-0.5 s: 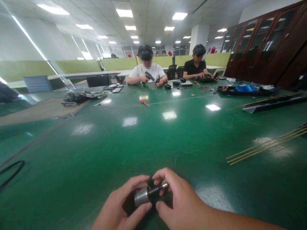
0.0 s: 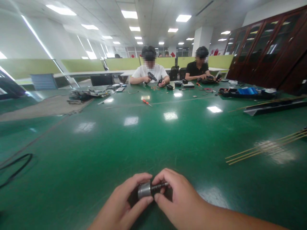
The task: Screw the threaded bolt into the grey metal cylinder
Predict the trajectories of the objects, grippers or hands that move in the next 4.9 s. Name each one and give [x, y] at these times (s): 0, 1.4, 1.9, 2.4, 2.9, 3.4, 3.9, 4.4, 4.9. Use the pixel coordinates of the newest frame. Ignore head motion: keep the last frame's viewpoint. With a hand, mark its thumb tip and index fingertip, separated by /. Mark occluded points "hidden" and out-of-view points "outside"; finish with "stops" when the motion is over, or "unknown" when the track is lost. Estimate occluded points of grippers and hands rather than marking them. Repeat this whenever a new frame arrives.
left hand: [147, 198]/[150, 180] [148, 198]/[151, 185] stops

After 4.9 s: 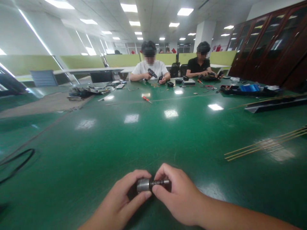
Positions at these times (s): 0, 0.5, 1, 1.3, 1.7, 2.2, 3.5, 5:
left hand: [147, 192]/[151, 180] [147, 193]/[155, 178] [146, 192]/[150, 175] [146, 191]/[149, 173] stops

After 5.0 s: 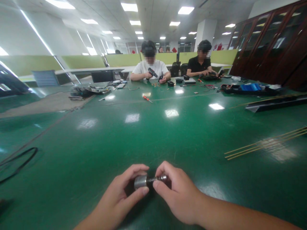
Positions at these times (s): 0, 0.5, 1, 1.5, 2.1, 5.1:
grey metal cylinder with shaft: [142, 182] [142, 181] [141, 180] [140, 179] [133, 168] hidden
small metal coil spring: [157, 179] [157, 178] [159, 175] [160, 174] [168, 166] hidden
left hand: [145, 187]/[148, 171] [145, 186]/[147, 169] [144, 185]/[145, 172] [143, 183]/[144, 169] [138, 171]/[139, 160] unknown
right hand: [156, 184]/[157, 183] [157, 185]/[157, 182] [157, 182]/[157, 180] [157, 179]/[158, 178] [166, 155]/[167, 178] outside

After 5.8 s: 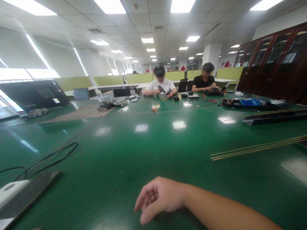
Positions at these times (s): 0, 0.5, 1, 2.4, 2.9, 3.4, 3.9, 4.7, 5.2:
right hand: outside/[137, 213] [160, 179]/[154, 162] [159, 181]/[154, 172] [154, 178]/[153, 176] [154, 177]/[154, 175] stops

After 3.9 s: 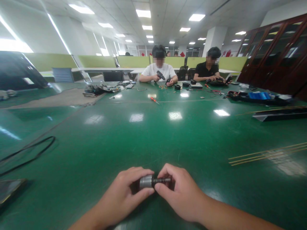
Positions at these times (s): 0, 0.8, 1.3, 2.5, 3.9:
grey metal cylinder with shaft: [148, 182] [146, 182] [145, 180] [142, 178] [138, 175]
small metal coil spring: [161, 181] [160, 180] [161, 179] [163, 175] [166, 174]
left hand: [153, 189]/[156, 178] [152, 189]/[155, 178] [151, 187]/[154, 178] [147, 183]/[149, 173] [143, 180]/[145, 171]
right hand: [158, 186]/[160, 185] [159, 186]/[160, 185] [159, 185]/[160, 184] [160, 181]/[162, 181] [159, 180]/[162, 181]

